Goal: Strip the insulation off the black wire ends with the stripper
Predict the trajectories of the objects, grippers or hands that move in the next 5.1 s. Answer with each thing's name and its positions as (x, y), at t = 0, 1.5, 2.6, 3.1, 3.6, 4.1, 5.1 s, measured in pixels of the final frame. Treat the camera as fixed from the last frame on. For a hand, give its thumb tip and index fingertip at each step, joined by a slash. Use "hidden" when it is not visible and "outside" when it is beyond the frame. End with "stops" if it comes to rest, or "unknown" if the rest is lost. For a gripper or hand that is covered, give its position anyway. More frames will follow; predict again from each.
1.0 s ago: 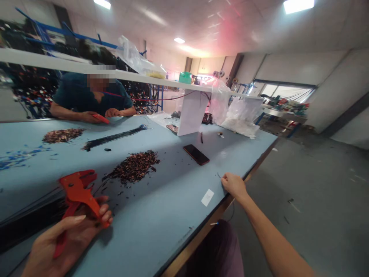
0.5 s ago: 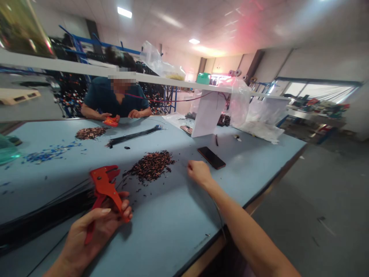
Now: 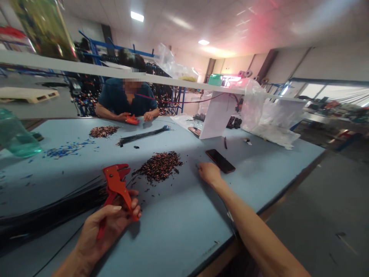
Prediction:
red and orange wire stripper: (116, 189) (116, 190) (94, 191) (79, 191) (79, 192) (116, 192) (132, 197)
single thin black wire: (226, 208) (233, 204) (142, 218) (127, 218) (204, 221) (211, 213) (200, 203)
left hand: (122, 206)/(134, 194) (123, 207)/(134, 195) (104, 207)/(118, 193) (88, 209)/(105, 192) (87, 207)/(105, 189) (115, 217)/(134, 199) (131, 230)/(148, 208)
right hand: (197, 170)/(201, 170) (214, 168)/(217, 168) (157, 208)/(156, 209) (140, 211)/(140, 212) (165, 194)/(162, 196) (182, 185)/(180, 189) (183, 171)/(182, 174)

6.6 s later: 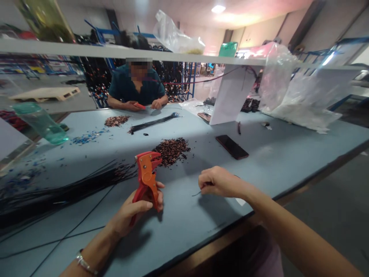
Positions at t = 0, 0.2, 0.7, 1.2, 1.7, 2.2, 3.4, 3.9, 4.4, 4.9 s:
red and orange wire stripper: (147, 178) (147, 179) (143, 181) (149, 182) (144, 179) (145, 178) (152, 186) (159, 186) (163, 188) (150, 185)
single thin black wire: (197, 194) (185, 184) (204, 205) (177, 164) (209, 122) (210, 149) (199, 159) (195, 161) stops
left hand: (151, 205)/(162, 187) (151, 206)/(162, 188) (152, 201)/(154, 184) (154, 207)/(161, 189) (152, 203)/(159, 186) (151, 204)/(159, 187) (158, 212)/(165, 194) (156, 201)/(160, 185) (151, 204)/(155, 185) (156, 210)/(165, 193)
right hand: (203, 187)/(203, 190) (195, 182)/(193, 185) (168, 169)/(168, 173) (180, 162)/(180, 165) (206, 127)/(204, 127) (219, 110)/(218, 115) (181, 176)/(177, 181) (178, 178)/(177, 185) (178, 173)/(178, 180) (179, 175)/(178, 179)

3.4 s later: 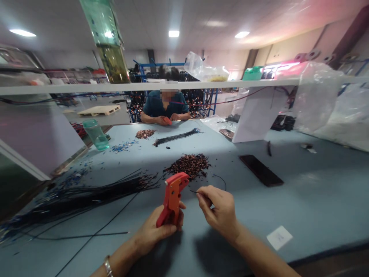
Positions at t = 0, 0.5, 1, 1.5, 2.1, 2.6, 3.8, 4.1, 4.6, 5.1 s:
red and orange wire stripper: (172, 199) (178, 201) (182, 204) (171, 197) (176, 203) (175, 203) (177, 207) (177, 206) (178, 208) (176, 211)
single thin black wire: (222, 179) (217, 180) (214, 178) (216, 180) (221, 179) (225, 178) (222, 176) (221, 176) (219, 175) (217, 176)
left hand: (177, 228)/(184, 210) (175, 216)/(179, 199) (169, 217)/(175, 199) (175, 225)/(184, 209) (173, 233)/(189, 214) (173, 233)/(187, 215) (175, 234)/(189, 220) (173, 237)/(188, 219) (175, 236)/(188, 226) (173, 238)/(185, 235)
right hand: (201, 194)/(197, 199) (199, 196)/(197, 203) (198, 191)/(198, 198) (199, 193)/(198, 197) (204, 190)/(200, 192) (204, 188)/(201, 192) (204, 188)/(199, 193) (203, 188)/(201, 196) (204, 191)/(201, 197) (205, 195)/(202, 201)

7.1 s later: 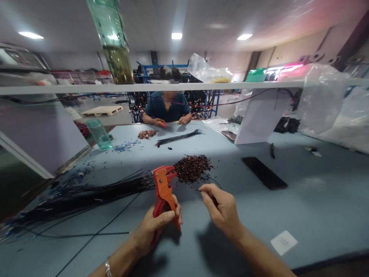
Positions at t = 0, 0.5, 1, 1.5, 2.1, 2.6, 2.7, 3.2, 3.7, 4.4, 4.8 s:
red and orange wire stripper: (164, 193) (171, 200) (173, 201) (176, 203) (178, 205) (193, 219) (193, 219) (191, 216) (191, 218) (190, 215) (189, 213)
single thin black wire: (217, 182) (212, 181) (212, 182) (215, 180) (213, 183) (210, 185) stops
left hand: (174, 213)/(177, 204) (181, 224)/(184, 216) (183, 225)/(184, 214) (175, 224)/(190, 219) (180, 221)/(181, 209) (177, 223)/(182, 209) (177, 223)/(182, 209) (174, 222)/(181, 206) (175, 221)/(181, 213) (173, 224)/(179, 220) (171, 226)/(175, 226)
right hand: (205, 192)/(200, 194) (201, 196)/(196, 198) (198, 197)/(194, 199) (200, 197)/(197, 202) (195, 198)/(198, 206) (191, 209)/(194, 208) (192, 210)/(194, 208) (188, 211)/(192, 212) (187, 213)/(191, 214) stops

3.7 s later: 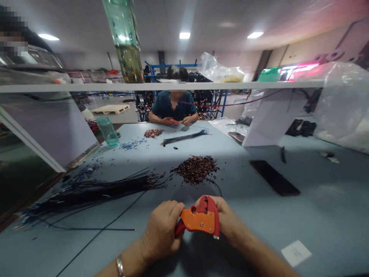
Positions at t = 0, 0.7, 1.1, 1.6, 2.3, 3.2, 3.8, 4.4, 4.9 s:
red and orange wire stripper: (197, 219) (196, 216) (195, 214) (167, 187) (184, 209) stops
single thin black wire: (218, 186) (219, 187) (218, 187) (221, 182) (216, 181) (225, 184) stops
left hand: (181, 221)/(187, 213) (178, 223)/(185, 220) (176, 225)/(181, 226) (175, 205)/(177, 202) (179, 232)/(191, 232) (182, 236)/(192, 232) (185, 236)/(187, 233) (187, 234)/(184, 237) (191, 233)/(185, 237)
right hand: (194, 213)/(197, 215) (193, 215)/(197, 216) (193, 215)/(195, 215) (202, 197)/(202, 200) (207, 195)/(209, 201) (208, 195)/(207, 202) (208, 196)/(209, 204) stops

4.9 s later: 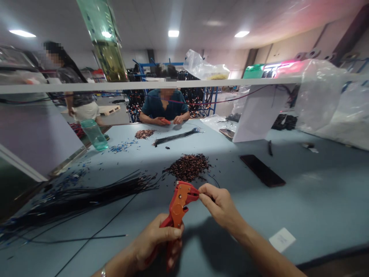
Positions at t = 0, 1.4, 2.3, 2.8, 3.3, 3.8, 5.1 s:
red and orange wire stripper: (178, 210) (163, 193) (190, 220) (188, 220) (189, 220) (189, 220) (174, 208)
single thin black wire: (216, 181) (214, 182) (210, 185) (210, 185) (210, 185) (209, 185) (200, 179)
left hand: (182, 234)/(177, 239) (174, 217)/(175, 209) (170, 234)/(179, 216) (170, 234)/(178, 216) (170, 235)/(179, 218) (170, 229)/(175, 228) (167, 240)/(180, 230)
right hand: (200, 194)/(202, 203) (196, 194)/(197, 199) (189, 216)/(194, 214) (186, 218)/(190, 218) (188, 219)/(189, 221) (193, 221)/(191, 225) (199, 192)/(198, 192)

